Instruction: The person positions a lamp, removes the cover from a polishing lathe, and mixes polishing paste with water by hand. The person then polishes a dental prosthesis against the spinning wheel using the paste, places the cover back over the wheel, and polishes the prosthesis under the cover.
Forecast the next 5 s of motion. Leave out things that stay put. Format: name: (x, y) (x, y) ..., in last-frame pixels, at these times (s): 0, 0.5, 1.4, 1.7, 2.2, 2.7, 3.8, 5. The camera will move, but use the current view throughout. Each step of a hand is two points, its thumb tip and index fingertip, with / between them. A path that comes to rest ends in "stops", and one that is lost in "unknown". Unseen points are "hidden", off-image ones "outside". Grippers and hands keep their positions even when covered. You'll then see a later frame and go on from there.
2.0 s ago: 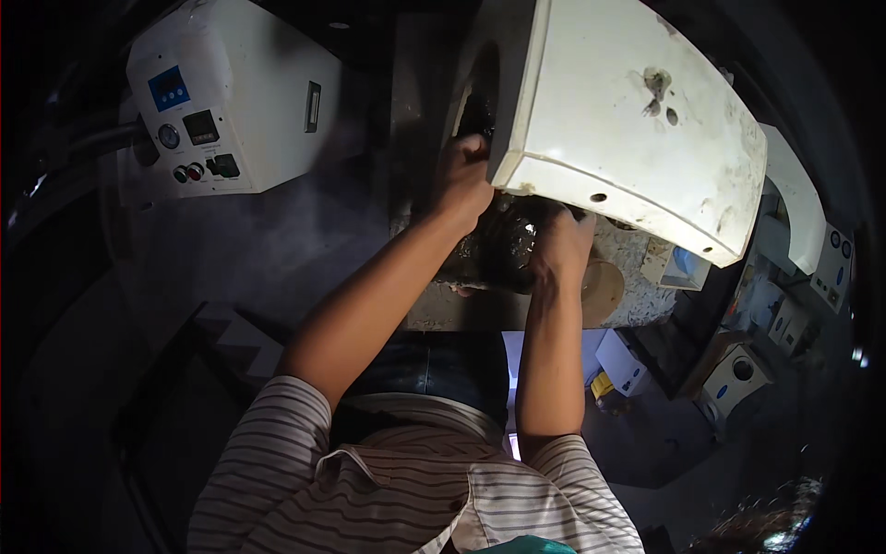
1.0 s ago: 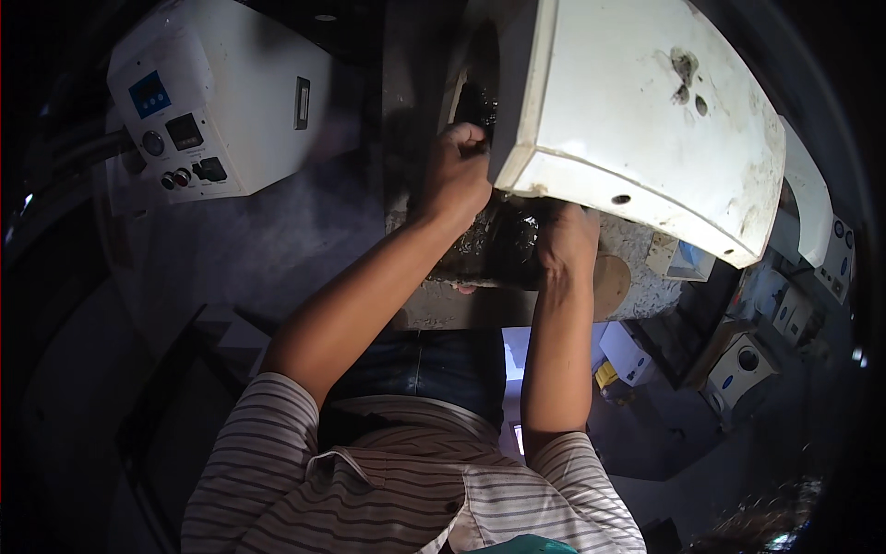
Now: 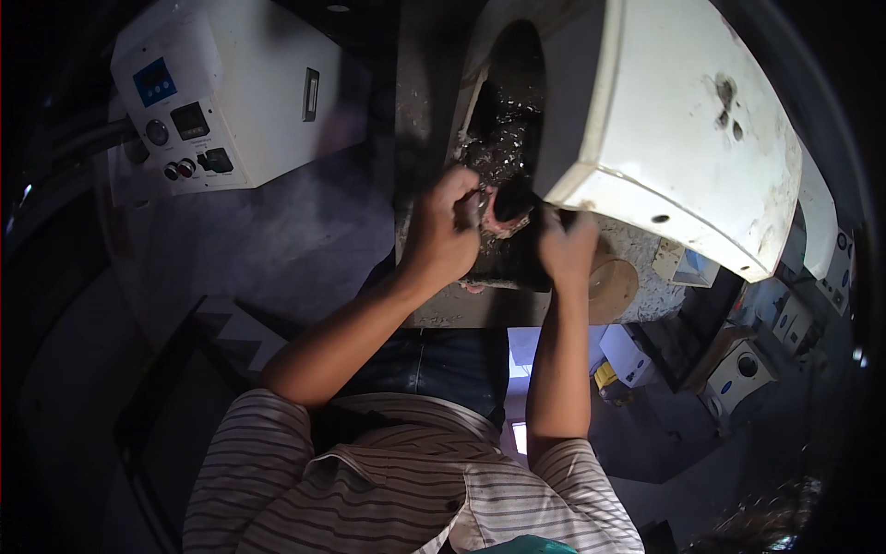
pink dental prosthesis: (498, 216) (489, 205) hidden hidden hidden hidden (520, 195) hidden
left hand: (470, 196)/(479, 192) (461, 192)/(474, 185) (505, 185)/(517, 166) (498, 160)/(509, 144) (500, 161)/(509, 148) (501, 168)/(516, 155) (510, 186)/(524, 174) (507, 171)/(520, 161)
right hand: (545, 211)/(554, 192) (499, 278)/(499, 251) (559, 215)/(577, 198) (576, 194)/(574, 181) (587, 199)/(586, 183) (588, 195)/(586, 185) (556, 237)/(565, 223) (538, 237)/(545, 231)

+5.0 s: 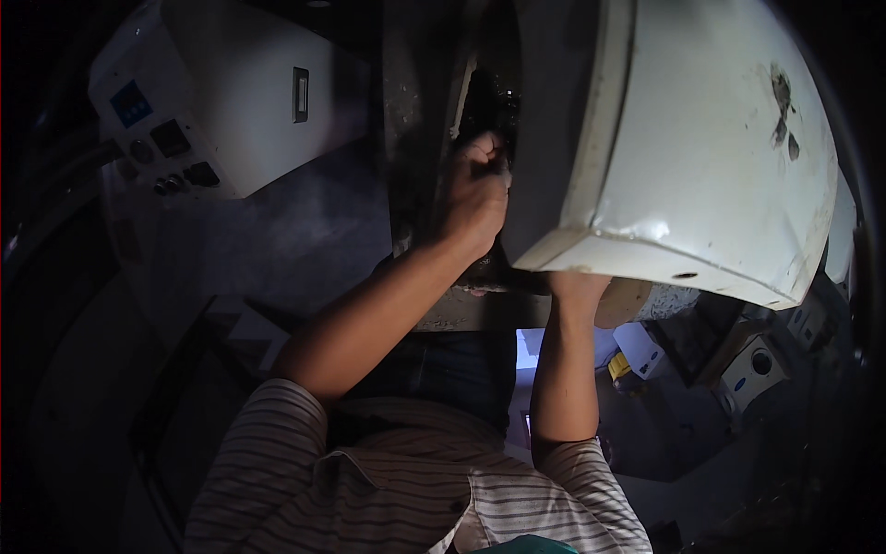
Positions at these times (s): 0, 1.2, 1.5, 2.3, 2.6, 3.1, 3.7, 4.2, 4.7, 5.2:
pink dental prosthesis: hidden (525, 178) (524, 199) (515, 189) (505, 217) hidden hidden hidden hidden hidden
left hand: (507, 168)/(520, 157) (512, 165)/(523, 147) (515, 185)/(526, 173) (501, 177)/(516, 168) (489, 210)/(502, 195) (485, 207)/(507, 197) (523, 166)/(523, 163) (523, 157)/(524, 148) (510, 223)/(527, 183) (500, 211)/(503, 188)
right hand: (542, 237)/(550, 231) (557, 216)/(573, 206) (557, 240)/(571, 229) (551, 234)/(570, 216) (498, 283)/(510, 241) (604, 287)/(574, 251) (549, 227)/(560, 210) (551, 219)/(561, 205) (479, 245)/(482, 224) (584, 262)/(580, 227)

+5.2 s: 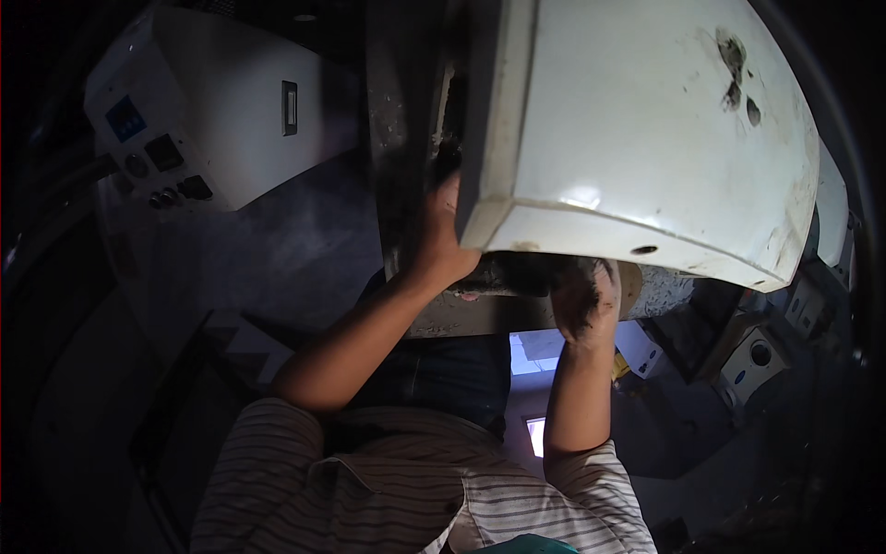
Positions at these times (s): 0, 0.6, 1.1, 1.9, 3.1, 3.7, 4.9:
left hand: (487, 214)/(489, 191) (495, 158)/(498, 143) (504, 156)/(500, 162) (496, 186)/(499, 173) (476, 183)/(471, 152) (486, 182)/(484, 150) (475, 207)/(492, 194)
right hand: (573, 261)/(567, 227) (538, 222)/(544, 210) (547, 217)/(557, 205) (535, 231)/(549, 222) (541, 223)/(548, 207) (542, 220)/(548, 200) (482, 295)/(487, 266)

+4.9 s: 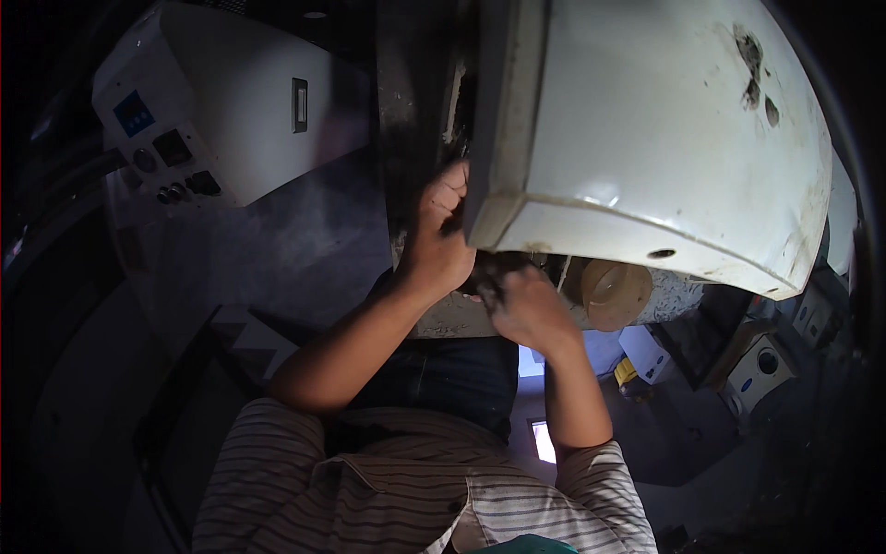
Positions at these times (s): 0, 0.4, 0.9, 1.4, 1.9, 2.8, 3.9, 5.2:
left hand: (487, 208)/(504, 195) (485, 224)/(491, 200) (505, 157)/(508, 148) (503, 189)/(511, 176) (501, 186)/(508, 168) (502, 179)/(507, 159) (472, 143)/(489, 151) (509, 158)/(484, 139)
right hand: (492, 297)/(497, 267) (610, 265)/(579, 224) (547, 230)/(548, 222) (556, 239)/(558, 228) (552, 227)/(567, 211) (609, 198)/(604, 181) (596, 199)/(586, 182) (605, 197)/(588, 184)

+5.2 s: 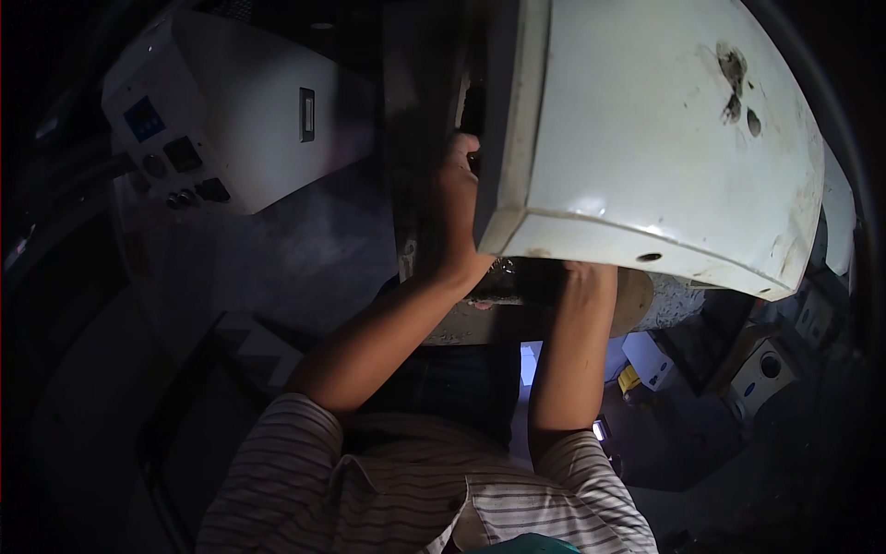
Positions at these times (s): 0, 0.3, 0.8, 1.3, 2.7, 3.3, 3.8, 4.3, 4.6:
left hand: (508, 170)/(483, 152) (503, 235)/(494, 199) (511, 223)/(503, 193) (510, 217)/(499, 185) (506, 256)/(511, 224) (504, 184)/(513, 178) (494, 178)/(515, 169) (475, 196)/(503, 179) (483, 229)/(488, 208)
right hand: (604, 205)/(586, 193) (561, 243)/(563, 230) (545, 235)/(556, 221) (535, 248)/(548, 231) (547, 297)/(559, 260) (537, 251)/(548, 234) (540, 251)/(552, 237) (553, 244)/(563, 236) (557, 272)/(568, 258)

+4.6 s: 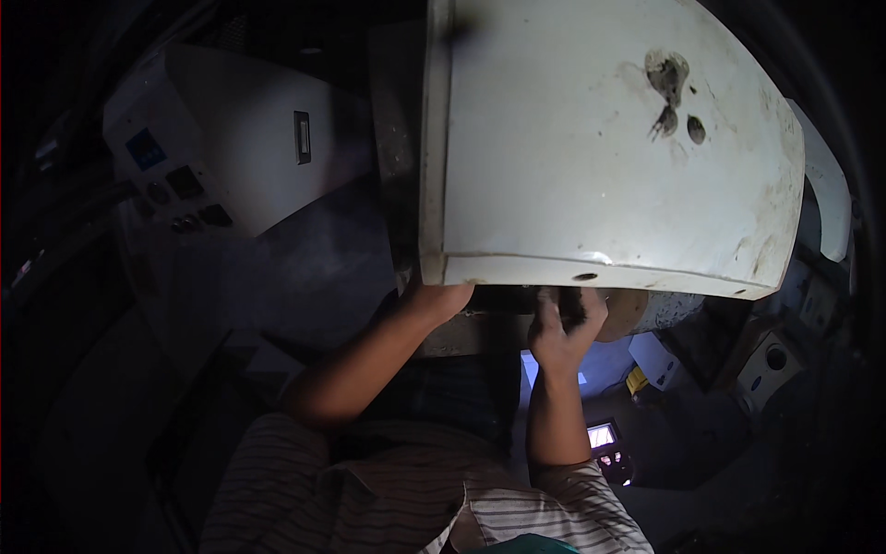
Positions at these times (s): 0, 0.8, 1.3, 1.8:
left hand: (478, 242)/(482, 221) (485, 251)/(492, 233) (472, 244)/(480, 222) (496, 249)/(485, 210)
right hand: (551, 280)/(562, 266) (545, 285)/(548, 259) (538, 282)/(557, 251) (522, 258)/(531, 239)

